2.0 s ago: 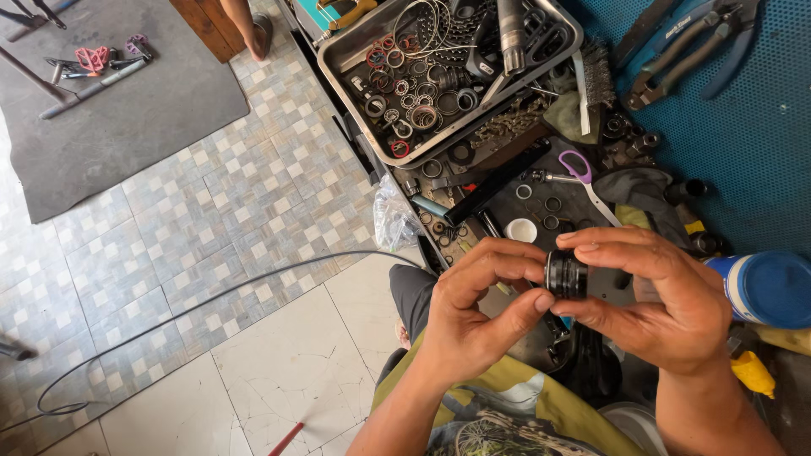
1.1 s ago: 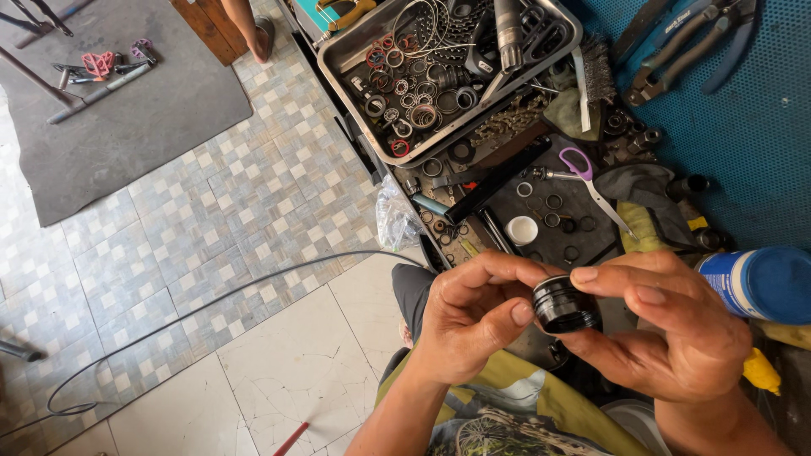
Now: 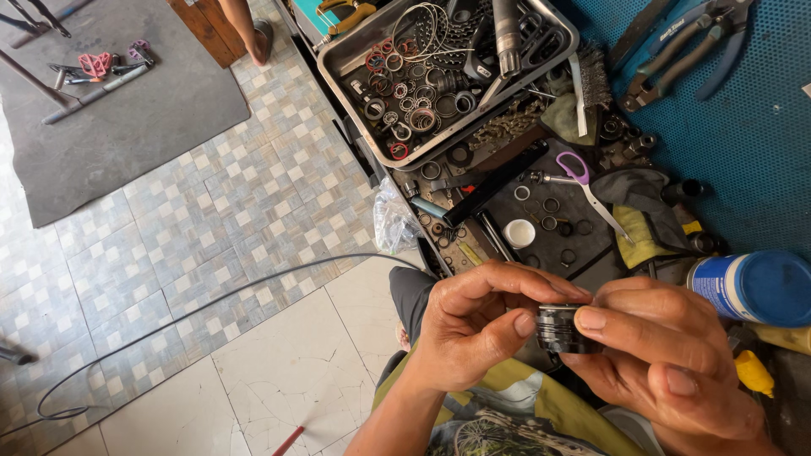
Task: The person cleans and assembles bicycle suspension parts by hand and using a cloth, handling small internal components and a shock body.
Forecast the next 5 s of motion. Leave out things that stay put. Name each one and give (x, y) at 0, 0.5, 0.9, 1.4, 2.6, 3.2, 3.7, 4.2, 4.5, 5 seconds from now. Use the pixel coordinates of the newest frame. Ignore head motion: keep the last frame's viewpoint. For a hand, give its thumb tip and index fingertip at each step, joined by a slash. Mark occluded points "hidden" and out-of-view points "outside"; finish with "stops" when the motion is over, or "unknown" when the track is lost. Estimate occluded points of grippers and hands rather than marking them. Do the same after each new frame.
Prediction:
large black threaded collar: (563, 328) (562, 325) (560, 323) (569, 328) (581, 315) (585, 308) (585, 308) (580, 305) (571, 304) (542, 302)
left hand: (526, 315)/(545, 302) (527, 312)/(544, 296) (530, 309)/(545, 295) (543, 320)/(542, 274) (558, 320)/(550, 280) (554, 321)/(543, 295) (553, 322)/(553, 301) (552, 322)/(551, 302) (551, 324)/(534, 293) (539, 334)/(534, 268)
right hand: (551, 340)/(661, 363) (549, 334)/(655, 357) (548, 340)/(651, 356) (564, 360)/(677, 314) (582, 347)/(682, 280) (586, 339)/(682, 258) (590, 336)/(667, 261) (585, 333)/(667, 264) (572, 334)/(649, 265) (550, 326)/(632, 265)

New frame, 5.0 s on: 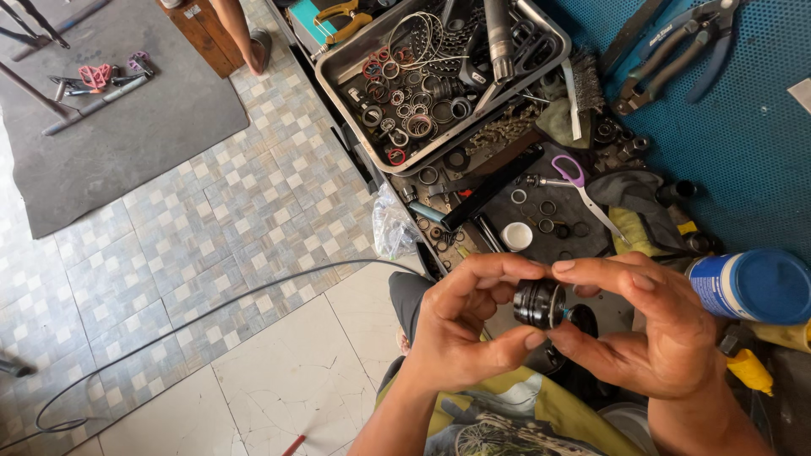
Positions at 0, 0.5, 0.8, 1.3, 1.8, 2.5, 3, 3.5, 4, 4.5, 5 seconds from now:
large black threaded collar: (540, 304) (539, 305) (536, 303) (506, 277) (574, 258) (588, 253) stops
small black grooved piston: (561, 229) (561, 229) (561, 229) (561, 229) (561, 229) (561, 229) (564, 228) (588, 219) (590, 233) (540, 219) (536, 220)
left hand: (537, 336)/(532, 270) (535, 339)/(530, 280) (536, 337)/(529, 279) (508, 305)/(492, 267) (568, 280)/(575, 241) (456, 233)/(448, 209) (455, 235)/(454, 217) (473, 243)/(472, 225) (559, 274)/(554, 252) (513, 248)/(511, 237) (516, 251)/(512, 238)
right hand: (548, 328)/(627, 267) (550, 322)/(603, 291) (542, 332)/(560, 296) (747, 379)/(606, 265) (587, 274)/(587, 225) (577, 263)/(592, 238) (557, 245)/(566, 225) (582, 246)/(582, 221) (573, 265)/(583, 236) (584, 239)/(582, 226) (565, 259)/(568, 253)

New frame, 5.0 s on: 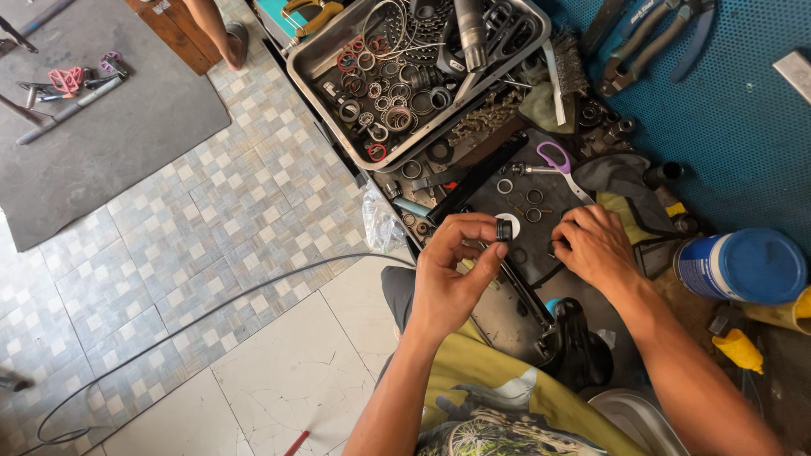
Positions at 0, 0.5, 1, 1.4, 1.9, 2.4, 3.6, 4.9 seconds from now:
small black grooved piston: (503, 231) (503, 241) (496, 249) (500, 257) (510, 273) (504, 278) (507, 281) (492, 280)
thin black O-ring: (555, 247) (545, 225) (515, 240) (513, 251) (518, 267) (513, 271) (522, 271) hidden
left hand: (501, 248)/(495, 235) (506, 258)/(500, 243) (503, 264)/(497, 247) (506, 272)/(498, 258) (504, 285)/(504, 268) (498, 285)/(501, 267) (505, 283)/(513, 269) (499, 280)/(502, 264)
right hand: (557, 248)/(560, 241) (556, 234)/(557, 220) (528, 245)/(529, 228) (529, 255)/(524, 237) (539, 266)/(522, 252) (533, 270)/(522, 263) (539, 293)/(534, 273) (525, 288)/(532, 243)

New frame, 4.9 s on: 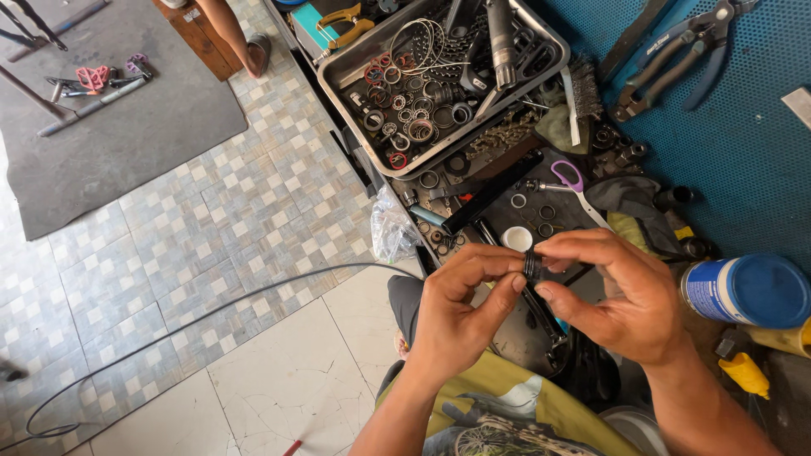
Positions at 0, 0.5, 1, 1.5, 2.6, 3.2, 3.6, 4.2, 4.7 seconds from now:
small black grooved piston: (532, 267) (525, 267) (526, 273) (485, 251) (490, 245) (497, 263) (500, 269) (495, 267) (490, 266)
white bushing ring: (518, 200) (518, 200) (518, 200) (518, 200) (501, 245) (510, 265) (513, 271) (505, 269) (505, 268)
left hand: (518, 282)/(522, 267) (507, 274)/(518, 265) (504, 271)/(520, 271) (469, 255)/(475, 248) (479, 258)/(479, 245) (488, 282)/(489, 268) (491, 287)/(493, 274) (485, 280)/(486, 272) (474, 271)/(479, 265)
right hand: (543, 291)/(552, 247) (526, 289)/(539, 248) (551, 286)/(547, 259) (602, 215)/(602, 199) (497, 263)/(501, 225) (506, 286)/(508, 248) stops

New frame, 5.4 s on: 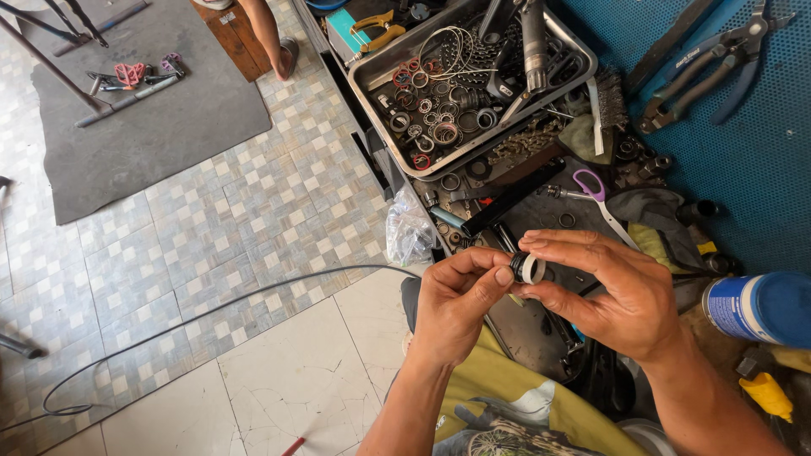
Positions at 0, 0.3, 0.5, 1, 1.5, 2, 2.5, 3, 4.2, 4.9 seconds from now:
small black grooved piston: (521, 267) (522, 271) (522, 270) (527, 265) (530, 266) (626, 177) (593, 219) stops
white bushing ring: (533, 269) (530, 273) (530, 272) (536, 268) (540, 268) (635, 177) (591, 218) stops
left hand: (502, 273)/(509, 268) (506, 277)/(511, 269) (507, 279)/(512, 273) (520, 284)/(521, 271) (524, 284)/(522, 271) (567, 230)/(562, 212) (461, 250)/(464, 246) (456, 249)/(458, 247) (468, 255)/(467, 247) (514, 288)/(504, 274)
right hand: (527, 291)/(540, 246) (525, 296)/(538, 252) (524, 298)/(540, 254) (529, 288)/(539, 248) (534, 286)/(541, 254) (617, 207)/(626, 170) (590, 232)/(587, 212) (605, 224)/(599, 204) (613, 239)/(619, 223) (583, 257)/(579, 249)

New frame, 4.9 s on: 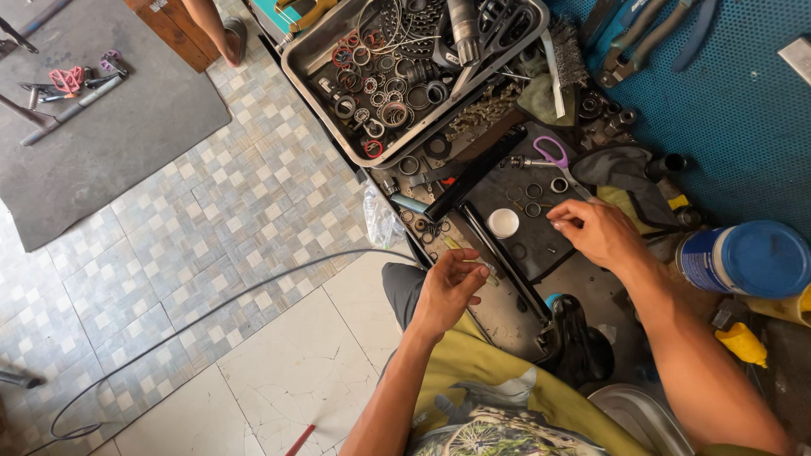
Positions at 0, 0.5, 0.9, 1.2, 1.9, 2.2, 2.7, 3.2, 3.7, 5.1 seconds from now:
large black threaded collar: (576, 234) (576, 234) (576, 234) (576, 234) (576, 234) (576, 234) (583, 235) (639, 211) (603, 129) (490, 213)
black seatpost with saddle: (531, 300) (531, 300) (531, 300) (531, 300) (531, 300) (531, 300) (531, 300) (530, 298) (509, 332) (466, 362)
left hand: (484, 270)/(476, 254) (482, 274)/(478, 260) (474, 267)/(470, 258) (467, 264)/(464, 253) (430, 246)/(428, 238) (437, 250)/(434, 242) (517, 298)/(512, 306) (548, 295)/(557, 306) (526, 335)/(522, 346) (492, 372)/(480, 382)
right hand: (556, 225)/(552, 217) (551, 218)/(551, 210) (583, 318)/(552, 271) (548, 337)/(538, 279) (605, 224)/(604, 212) (613, 227)/(611, 215) (565, 241)/(585, 220) (663, 198)/(645, 196) (647, 118)/(594, 108) (503, 209)/(483, 181)

